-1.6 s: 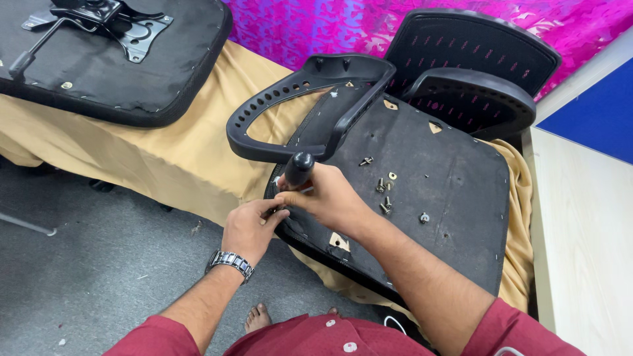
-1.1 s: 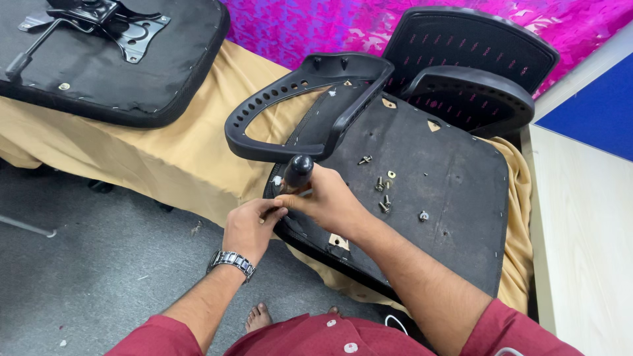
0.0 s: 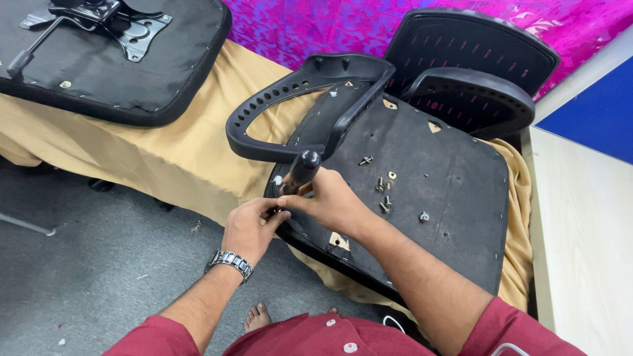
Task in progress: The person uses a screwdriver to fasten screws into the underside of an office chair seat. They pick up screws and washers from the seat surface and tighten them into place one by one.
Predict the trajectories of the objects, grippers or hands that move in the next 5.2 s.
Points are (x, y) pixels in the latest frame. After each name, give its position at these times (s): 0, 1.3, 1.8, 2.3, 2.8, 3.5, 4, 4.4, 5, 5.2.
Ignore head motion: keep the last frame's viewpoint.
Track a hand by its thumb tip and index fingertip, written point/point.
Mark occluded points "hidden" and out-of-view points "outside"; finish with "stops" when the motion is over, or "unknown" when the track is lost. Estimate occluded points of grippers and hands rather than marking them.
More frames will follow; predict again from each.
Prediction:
black-handled screwdriver: (296, 180) (291, 179) (300, 177) (295, 180) (289, 180) (283, 183) (296, 178) (293, 182) (282, 187) (278, 188)
right hand: (281, 202)/(286, 186) (282, 201)/(286, 177) (281, 197)/(285, 188) (274, 201)/(289, 186) (274, 200)/(285, 183) (272, 204)/(275, 190) (282, 199)/(278, 189) (276, 203)/(287, 190) (268, 210)/(280, 184) (265, 209)/(268, 189)

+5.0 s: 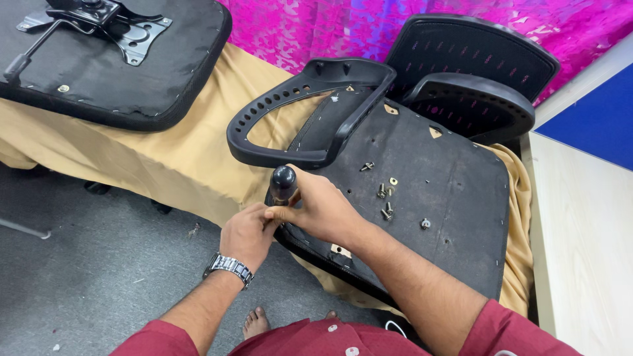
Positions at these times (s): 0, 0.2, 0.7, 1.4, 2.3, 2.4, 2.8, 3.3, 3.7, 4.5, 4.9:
black-handled screwdriver: (282, 192) (279, 194) (286, 186) (289, 185) (294, 185) (290, 185) (297, 184) (292, 187) (371, 161) (411, 209) (402, 191)
left hand: (279, 218)/(273, 218) (276, 218)/(273, 216) (282, 216)/(276, 212) (284, 216)/(278, 211) (281, 216)/(278, 206) (282, 216)/(279, 206) (286, 216)/(278, 212) (286, 220)/(273, 216) (285, 218)/(284, 211) (280, 215)/(282, 208) (279, 214)/(278, 206)
right hand: (268, 216)/(280, 189) (266, 215)/(268, 194) (269, 209)/(271, 190) (275, 205)/(281, 188) (278, 206)/(278, 188) (276, 206)/(277, 192) (276, 208)/(289, 191) (273, 211)/(288, 195) (355, 159)/(357, 157) (396, 203)/(395, 199) (383, 186)/(385, 182)

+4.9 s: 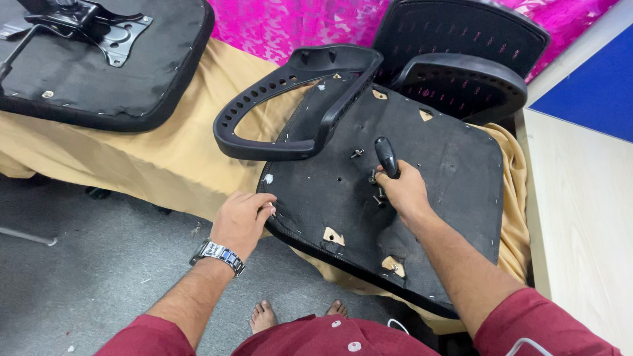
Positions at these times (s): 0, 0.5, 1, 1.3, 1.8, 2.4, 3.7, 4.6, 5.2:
black-handled screwdriver: (397, 179) (379, 159) (376, 155) (387, 155) (413, 199) (421, 238) (428, 216) (455, 192) (457, 200)
metal screw with washer: (357, 153) (357, 153) (355, 151) (363, 147) (392, 190) (416, 226) (451, 196) (466, 158) (466, 168)
left hand: (272, 208)/(271, 200) (273, 213)/(274, 207) (268, 212)/(269, 204) (277, 206)/(279, 201) (314, 215)/(317, 210) (371, 239)/(376, 216) (406, 215)/(401, 215) (399, 183)/(402, 181) (400, 186)/(399, 185)
right hand: (377, 175)/(379, 171) (366, 161)/(368, 155) (366, 158)/(367, 151) (369, 155)/(375, 153) (391, 199)/(390, 201) (402, 235)/(399, 238) (411, 208)/(412, 218) (437, 179)/(437, 192) (439, 187)/(437, 198)

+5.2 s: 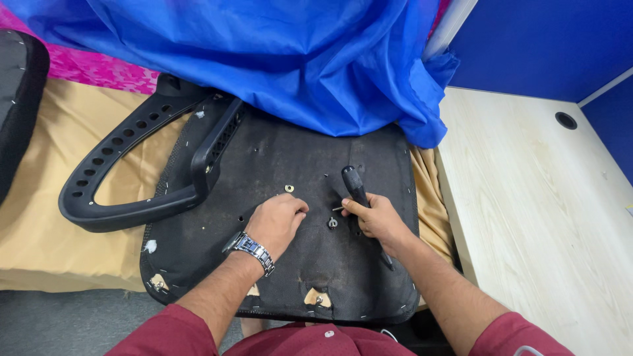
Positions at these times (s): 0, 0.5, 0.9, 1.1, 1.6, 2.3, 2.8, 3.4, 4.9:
black-handled screwdriver: (365, 210) (367, 208) (369, 208) (367, 205) (372, 203) (392, 186) (392, 174) (384, 168) (395, 126)
metal screw with washer: (339, 209) (341, 208) (342, 209) (341, 206) (347, 204) (368, 175) (371, 169) hidden (363, 165)
left hand: (303, 212)/(304, 209) (304, 211)/(305, 208) (305, 210)/(306, 207) (306, 216)/(306, 208) (310, 220)/(312, 210) (333, 195)/(334, 193) (354, 175)/(356, 170) (365, 169)/(359, 168) (370, 171)/(363, 164)
right hand: (344, 201)/(347, 211) (347, 201)/(348, 211) (347, 201)/(349, 211) (347, 199)/(348, 209) (351, 196)/(353, 206) (376, 172)/(378, 179) (376, 165)/(375, 173) (367, 158)/(369, 168) (383, 124)/(385, 123)

